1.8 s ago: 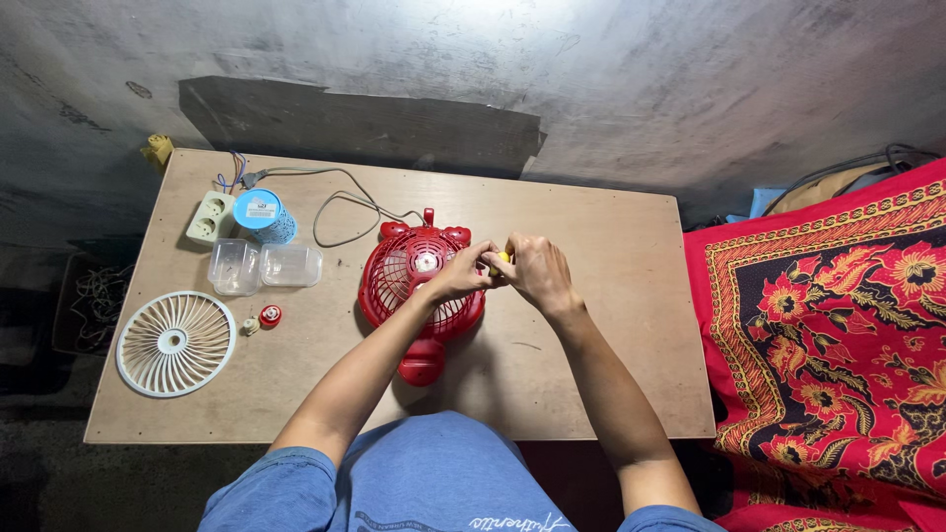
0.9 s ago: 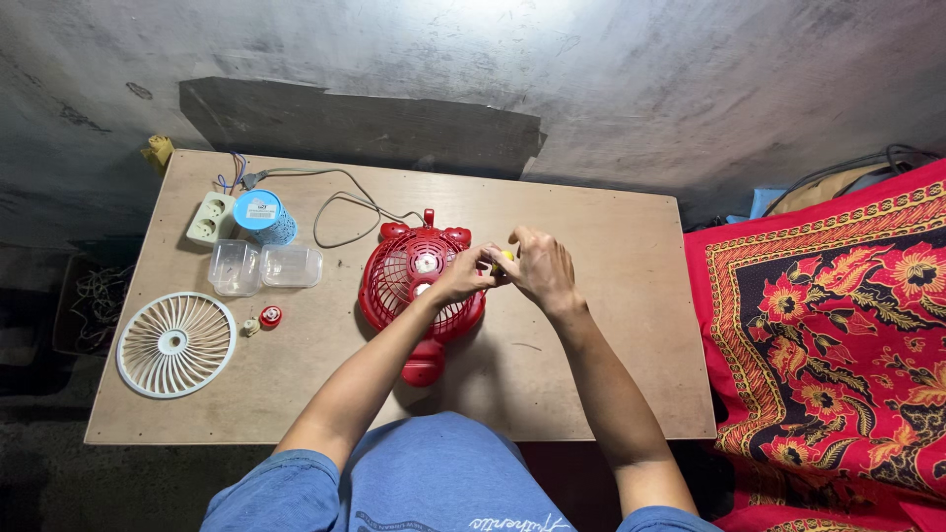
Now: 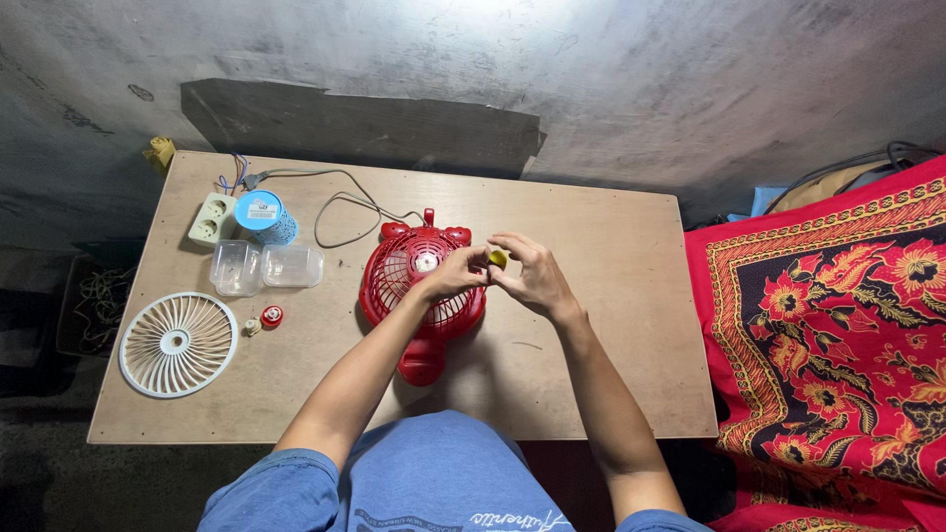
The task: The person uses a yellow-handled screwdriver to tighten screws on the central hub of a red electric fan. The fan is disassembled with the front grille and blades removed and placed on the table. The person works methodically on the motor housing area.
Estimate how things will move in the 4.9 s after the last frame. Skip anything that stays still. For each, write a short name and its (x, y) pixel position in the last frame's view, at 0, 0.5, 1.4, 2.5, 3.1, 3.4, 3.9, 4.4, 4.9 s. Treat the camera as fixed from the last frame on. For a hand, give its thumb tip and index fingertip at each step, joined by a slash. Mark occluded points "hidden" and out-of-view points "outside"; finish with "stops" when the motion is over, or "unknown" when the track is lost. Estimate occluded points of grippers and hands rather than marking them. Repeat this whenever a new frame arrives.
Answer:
left hand: (492, 279)/(496, 267) (488, 284)/(499, 243) (496, 282)/(496, 256) (487, 283)/(509, 251) (497, 277)/(498, 259) (499, 278)/(490, 259) (487, 280)/(506, 257) (494, 278)/(492, 257) (493, 284)/(507, 243)
right hand: (489, 268)/(490, 236) (492, 263)/(487, 241) (490, 262)/(499, 248) (496, 267)/(494, 248) (490, 255)/(504, 243) (485, 255)/(500, 253) (496, 269)/(486, 242) (483, 258)/(506, 243) (500, 268)/(495, 242)

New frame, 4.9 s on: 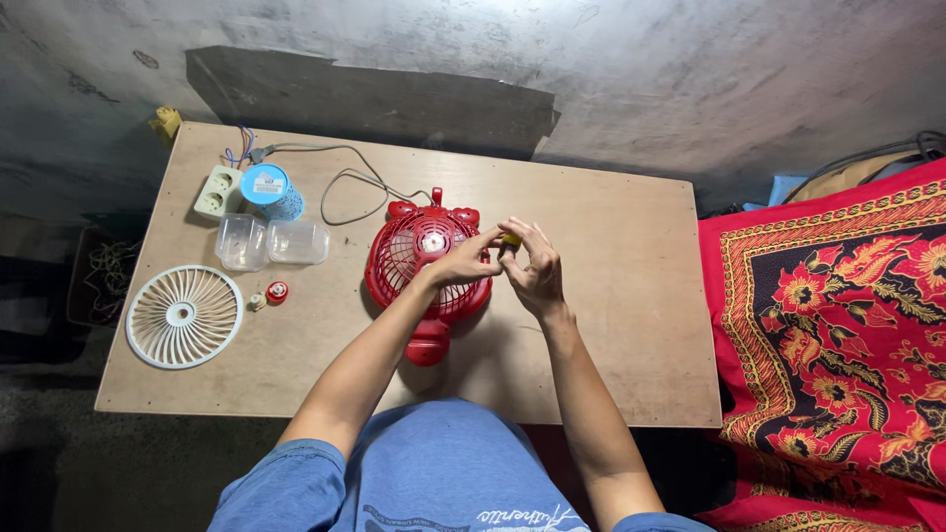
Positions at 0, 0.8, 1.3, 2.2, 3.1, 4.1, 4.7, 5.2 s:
left hand: (501, 268)/(517, 226) (506, 256)/(495, 238) (497, 258)/(508, 241) (500, 259)/(516, 227) (503, 263)/(513, 213) (508, 263)/(515, 228) (509, 256)/(503, 240) (502, 257)/(520, 226)
right hand: (510, 251)/(505, 225) (495, 238)/(508, 232) (505, 247)/(497, 229) (506, 246)/(498, 225) (509, 240)/(509, 213) (507, 240)/(504, 214) (499, 234)/(523, 225) (511, 243)/(507, 226)

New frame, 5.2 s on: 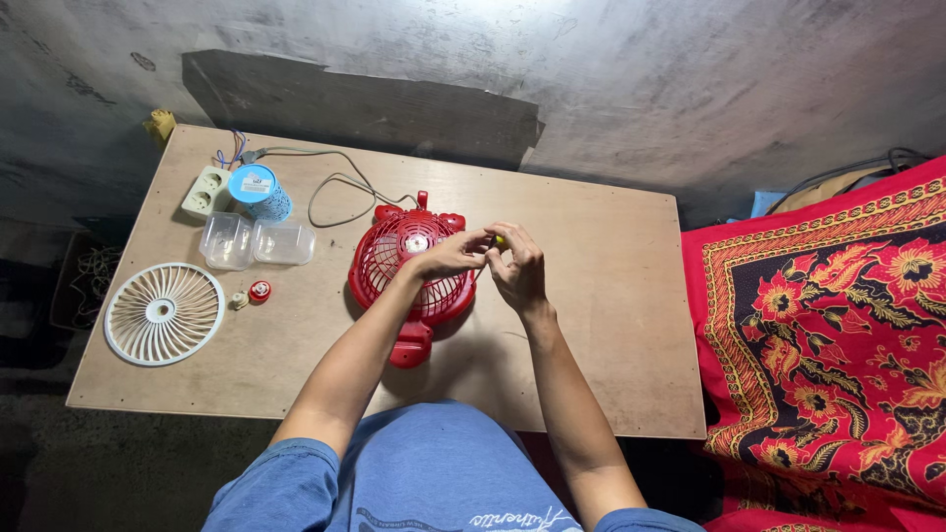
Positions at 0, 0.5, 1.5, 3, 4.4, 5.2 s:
left hand: (487, 262)/(505, 233) (491, 263)/(492, 243) (494, 264)/(490, 241) (491, 265)/(497, 255) (493, 259)/(487, 233) (489, 266)/(487, 243)

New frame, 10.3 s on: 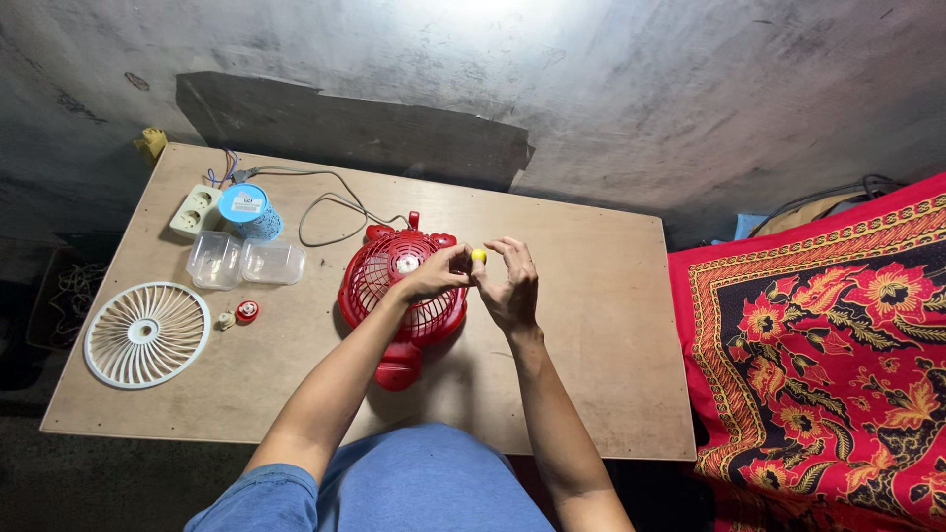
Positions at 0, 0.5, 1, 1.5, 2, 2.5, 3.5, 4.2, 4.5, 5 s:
left hand: (477, 281)/(480, 267) (472, 288)/(486, 253) (474, 280)/(483, 266) (470, 279)/(489, 244) (474, 280)/(479, 262) (471, 276)/(487, 256) (475, 273)/(487, 258) (475, 275)/(485, 243) (478, 278)/(477, 258) (474, 275)/(488, 248)

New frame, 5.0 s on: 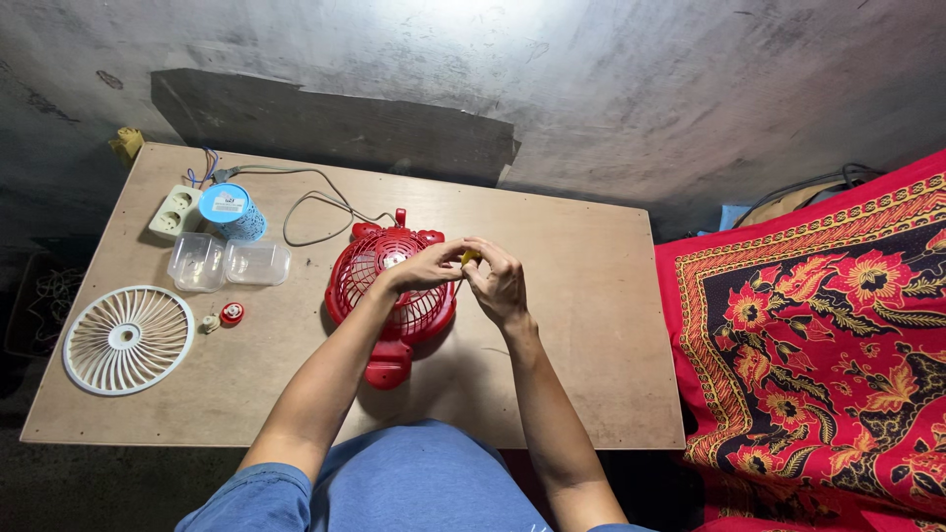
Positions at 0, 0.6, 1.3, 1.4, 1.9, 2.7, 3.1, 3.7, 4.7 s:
left hand: (468, 273)/(482, 246) (471, 278)/(476, 248) (471, 276)/(476, 250) (467, 277)/(481, 243) (471, 278)/(475, 257) (470, 278)/(479, 270) (474, 277)/(469, 258) (468, 273)/(477, 258) (469, 279)/(473, 270)

